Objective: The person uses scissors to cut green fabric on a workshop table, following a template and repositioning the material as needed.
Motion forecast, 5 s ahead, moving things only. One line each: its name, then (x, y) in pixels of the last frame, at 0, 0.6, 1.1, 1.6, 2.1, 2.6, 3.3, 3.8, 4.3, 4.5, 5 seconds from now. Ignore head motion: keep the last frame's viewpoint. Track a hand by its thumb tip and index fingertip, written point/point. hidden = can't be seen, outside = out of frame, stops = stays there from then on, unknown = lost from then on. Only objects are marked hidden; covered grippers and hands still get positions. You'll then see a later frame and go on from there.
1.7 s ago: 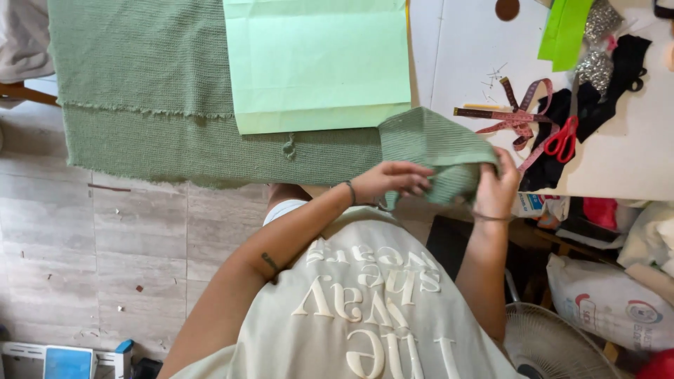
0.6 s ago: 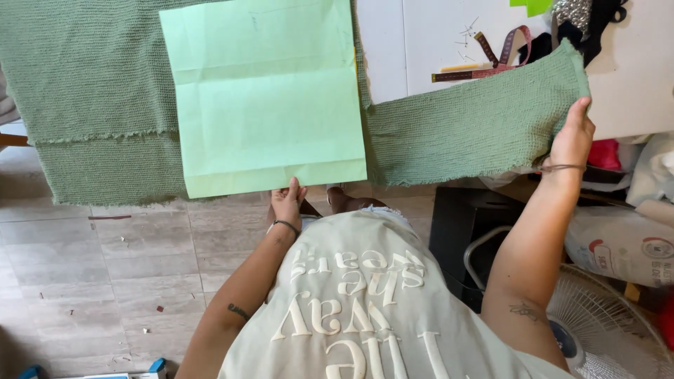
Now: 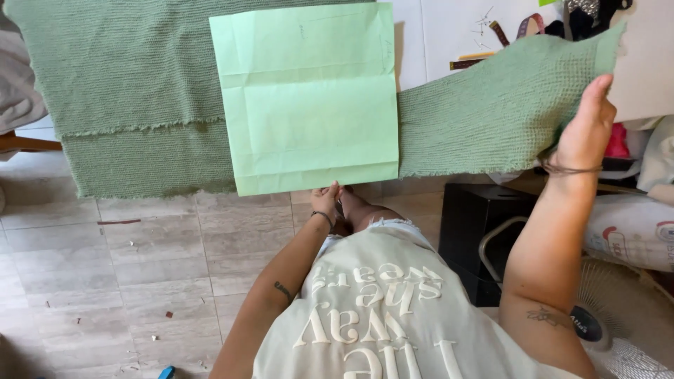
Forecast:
large green waffle-knit fabric: (163, 95) (168, 125) (175, 127) (185, 120) (195, 124) (195, 121) (195, 119) (194, 119) (198, 113) (194, 103) (191, 109)
light green paper template: (311, 97) (307, 109) (303, 91) (303, 70) (308, 74) (306, 79) (299, 77) (300, 70) (307, 68) (305, 66) (304, 74)
left hand: (337, 180)/(337, 191) (336, 180)/(328, 186) (337, 187)/(327, 187) (331, 180)/(330, 184) (326, 178)/(334, 185) (261, 189)/(261, 195) (230, 179)/(240, 186) (233, 187)/(233, 185) (172, 183)/(175, 183) (166, 188)/(168, 192) (171, 181)/(140, 183)
right hand: (609, 78)/(580, 67) (591, 93)/(584, 127) (252, 154)/(255, 156) (257, 170)/(252, 151) (378, 133)/(387, 107) (373, 140)/(382, 102) (375, 136)/(384, 101) (376, 133)/(384, 99) (376, 133)/(384, 99) (375, 134)/(383, 101) (371, 137)/(380, 104)

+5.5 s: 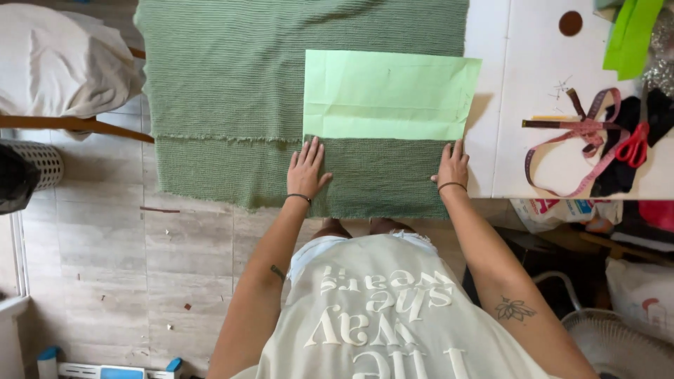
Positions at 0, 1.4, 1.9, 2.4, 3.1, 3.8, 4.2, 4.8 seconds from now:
large green waffle-knit fabric: (274, 105) (279, 102) (295, 156) (355, 177) (412, 200) (461, 242) stops
pink measuring tape: (584, 132) (584, 132) (584, 132) (589, 123) (600, 141) (569, 143) (575, 139) (435, 166)
left hand: (331, 175)/(323, 145) (348, 182)/(342, 160) (396, 217)/(396, 219) (410, 203)/(404, 207) (432, 213)/(423, 212) (433, 211)/(424, 212) (424, 209)/(422, 214) (425, 212)/(423, 218)
right hand: (433, 178)/(450, 145) (521, 145)/(528, 131) (528, 98)/(539, 93) (523, 120)/(528, 106) (478, 177)/(475, 174) (433, 211)/(427, 201) (445, 196)/(435, 184) (440, 136)/(438, 135)

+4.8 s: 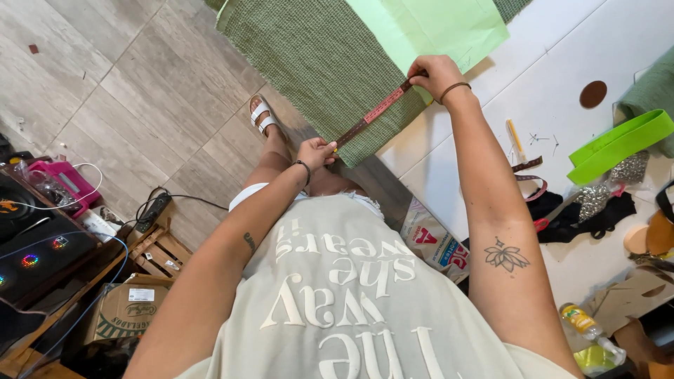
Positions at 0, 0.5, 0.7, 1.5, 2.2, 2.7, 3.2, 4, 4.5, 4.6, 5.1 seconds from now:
large green waffle-knit fabric: (316, 63) (316, 63) (316, 63) (316, 63) outside outside outside outside outside outside outside
light green paper template: (421, 32) (421, 32) (421, 32) (421, 32) (421, 32) outside outside outside stops
pink measuring tape: (381, 108) (382, 108) (383, 109) (489, 174) (507, 188) stops
left hand: (337, 143)/(331, 147) (336, 144)/(330, 148) (336, 145)/(331, 148) (299, 96)/(274, 93) (276, 82)/(279, 89) (291, 29)/(245, 22) outside outside (320, 30)/outside (320, 12)/outside outside
right hand: (411, 81)/(410, 78) (410, 83)/(412, 79) (412, 84)/(412, 80) (511, 168)/(519, 166) (383, 137)/(398, 115) (386, 141)/(400, 114) (393, 138)/(401, 121) (380, 88)/(385, 84) (448, 210)/(447, 209) (454, 209)/(450, 204) (501, 177)/(499, 161)

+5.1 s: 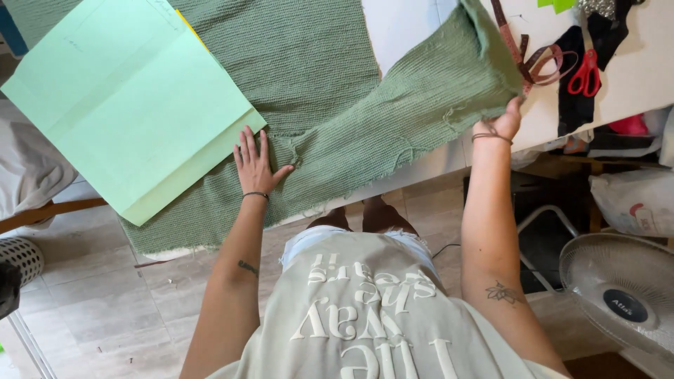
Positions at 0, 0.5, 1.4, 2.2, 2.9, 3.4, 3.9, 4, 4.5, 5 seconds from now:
large green waffle-knit fabric: (290, 105) (278, 109) (305, 126) (300, 106) (302, 129) (299, 127) (303, 137) (303, 140) (296, 140) (294, 142)
red-handled scissors: (587, 63) (587, 63) (587, 63) (587, 63) (575, 57) (543, 118) (431, 205) (433, 204) (425, 201) (414, 194)
left hand: (293, 168)/(264, 130) (331, 200)/(332, 180) (362, 195)/(331, 172) (359, 60)/(334, 47) (415, 156)/(392, 128) (400, 185)/(398, 151) (394, 173)/(387, 176) (400, 169)/(391, 164) (380, 147)/(359, 96) (369, 172)/(350, 122)
right hand: (524, 92)/(507, 83) (463, 117)/(476, 95) (533, 89)/(552, 90) (534, 107)/(542, 99) (563, 81)/(577, 73) (540, 115)/(542, 121) (425, 215)/(430, 223) (426, 211)/(430, 221) (419, 210)/(423, 217) (410, 201)/(410, 210)

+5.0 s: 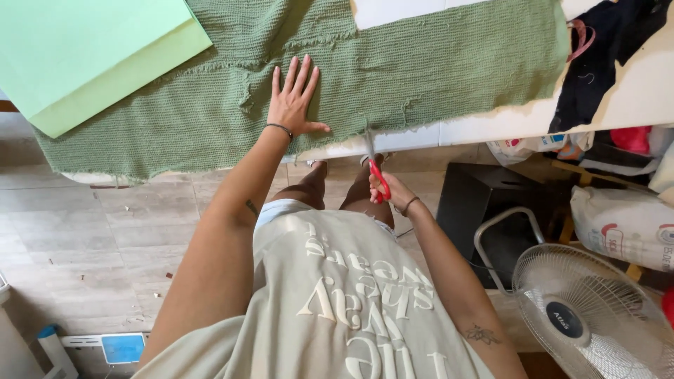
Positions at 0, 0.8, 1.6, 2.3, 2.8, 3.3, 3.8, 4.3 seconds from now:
large green waffle-knit fabric: (247, 79) (245, 84) (244, 88) (244, 88) (242, 83) (242, 82) (239, 73) (234, 73)
red-handled scissors: (375, 167) (373, 161) (374, 157) (372, 155) (370, 145) (369, 131) (366, 119) (364, 110)
left hand: (331, 132)/(317, 67) (321, 142)/(302, 76) (319, 142)/(301, 75) stops
right hand: (370, 175)/(370, 184) (373, 165)/(365, 172) (378, 167)/(366, 170) (372, 163)/(363, 167) (367, 156)/(362, 163) (367, 137)/(365, 154) (356, 123)/(362, 144) (352, 117)/(361, 140)

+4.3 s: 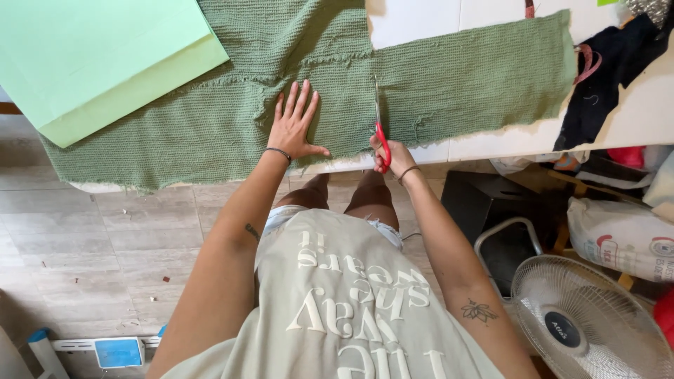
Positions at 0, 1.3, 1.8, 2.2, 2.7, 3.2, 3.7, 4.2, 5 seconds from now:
large green waffle-knit fabric: (253, 89) (254, 86) (252, 83) (251, 83) (261, 78) (256, 73) stops
red-handled scissors: (380, 128) (379, 103) (378, 95) (377, 92) (404, 91) (548, 154) (555, 82) (595, 76) (500, 71)
small green fabric rectangle: hidden hidden hidden hidden (483, 73) (476, 83) (460, 82) (518, 63) (396, 52)
left hand: (329, 157)/(317, 94) (327, 159)/(318, 96) (327, 160)/(318, 96) (327, 159)/(318, 95) (326, 159)/(319, 95) (376, 138)/(362, 132) (391, 112)/(379, 119) (486, 63)/(482, 50) (294, 97)/(278, 86)
right hand: (368, 135)/(375, 157) (366, 105)/(373, 131) (367, 96)/(373, 123) (365, 93)/(371, 121) (393, 98)/(391, 122) (511, 152)/(525, 156) (534, 100)/(550, 97) (562, 89)/(575, 89) (477, 92)/(490, 89)

